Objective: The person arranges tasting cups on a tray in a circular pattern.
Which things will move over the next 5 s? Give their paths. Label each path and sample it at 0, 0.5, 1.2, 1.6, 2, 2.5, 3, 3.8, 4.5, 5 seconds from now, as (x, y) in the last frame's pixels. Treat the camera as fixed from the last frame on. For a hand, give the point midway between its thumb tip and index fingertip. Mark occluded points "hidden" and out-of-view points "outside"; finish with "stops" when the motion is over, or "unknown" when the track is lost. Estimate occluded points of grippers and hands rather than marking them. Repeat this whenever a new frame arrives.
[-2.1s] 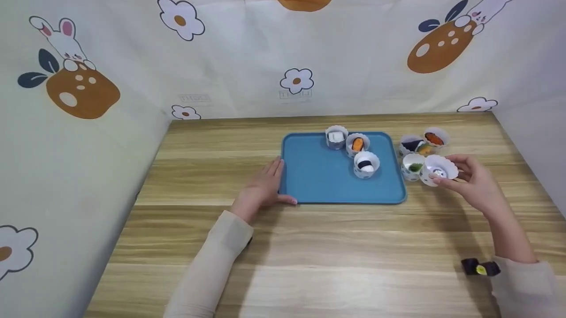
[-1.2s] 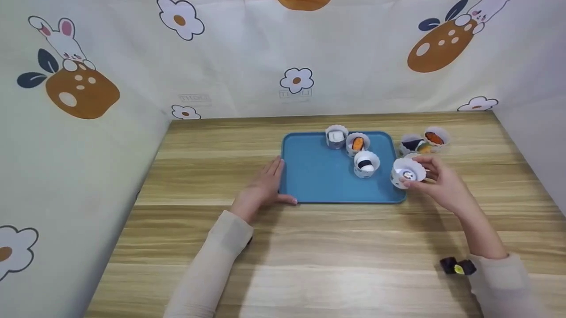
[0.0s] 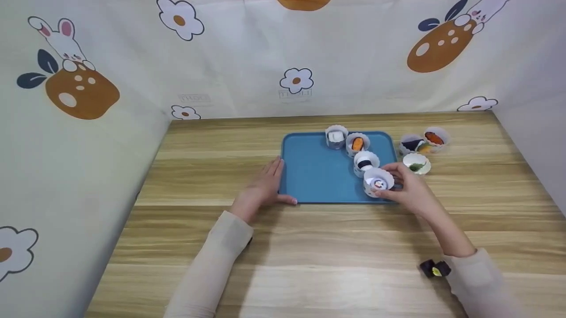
white paper cup with round smiley-face piece: (378, 182) (373, 184) (368, 185) stops
right hand: (376, 183) (371, 185) (366, 188) (365, 188) (366, 188) (370, 186) (376, 183) (389, 177) (405, 171) (416, 168)

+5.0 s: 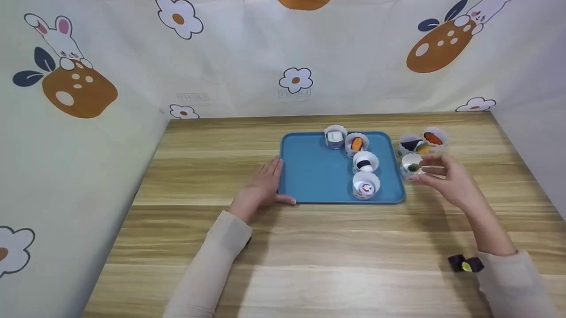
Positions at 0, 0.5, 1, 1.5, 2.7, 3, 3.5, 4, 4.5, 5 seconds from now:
right hand: (415, 168) (424, 162) (427, 160) (426, 163) (418, 169) stops

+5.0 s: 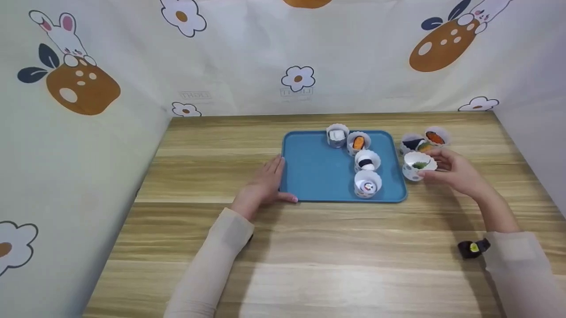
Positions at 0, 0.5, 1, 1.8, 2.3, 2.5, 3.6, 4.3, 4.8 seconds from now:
white paper cup with green piece: (418, 166) (417, 164) (412, 164) (398, 164) (389, 163) (384, 163) (362, 164) (347, 167) (342, 174)
right hand: (420, 167) (418, 166) (412, 165) (397, 165) (387, 164) (382, 164) (359, 165) (344, 169) (338, 177)

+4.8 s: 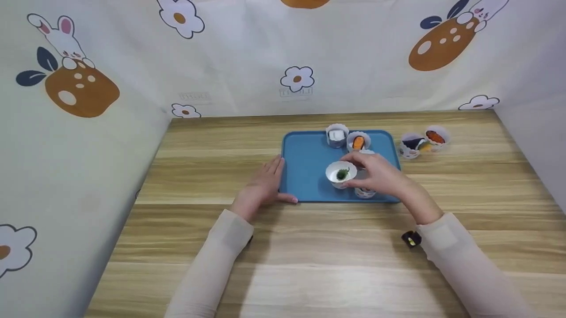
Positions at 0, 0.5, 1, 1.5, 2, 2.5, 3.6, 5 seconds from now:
right hand: (338, 178) (334, 185) (338, 187) (342, 186) (349, 182) (360, 173) (385, 156) (426, 136)

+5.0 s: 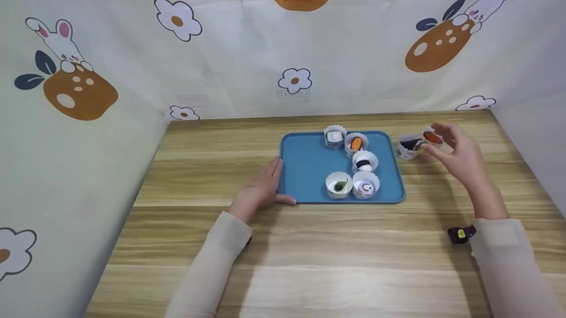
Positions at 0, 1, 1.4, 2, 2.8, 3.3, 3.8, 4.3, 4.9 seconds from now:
white paper cup with red roe sushi: (433, 139) (433, 139) (435, 138) (434, 139) (437, 139) (441, 140) (444, 138) stops
right hand: (423, 137) (442, 132) (439, 135) (434, 139) (436, 141) (439, 140) (441, 139) (442, 138) (445, 135)

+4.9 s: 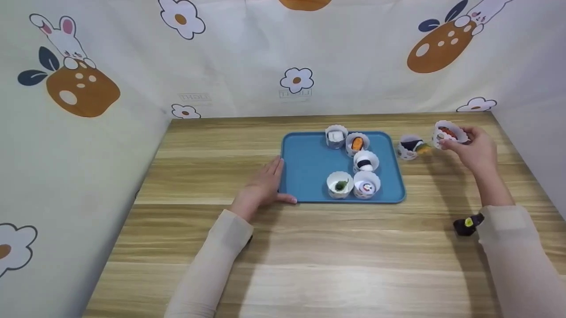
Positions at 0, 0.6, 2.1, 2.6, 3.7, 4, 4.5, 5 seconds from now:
white paper cup with red roe sushi: (448, 135) (450, 132) (418, 131) (406, 134) (382, 139) (373, 141) (358, 147) (343, 152)
right hand: (446, 136) (445, 133) (415, 134) (402, 136) (378, 141) (370, 142) (355, 147) (338, 153)

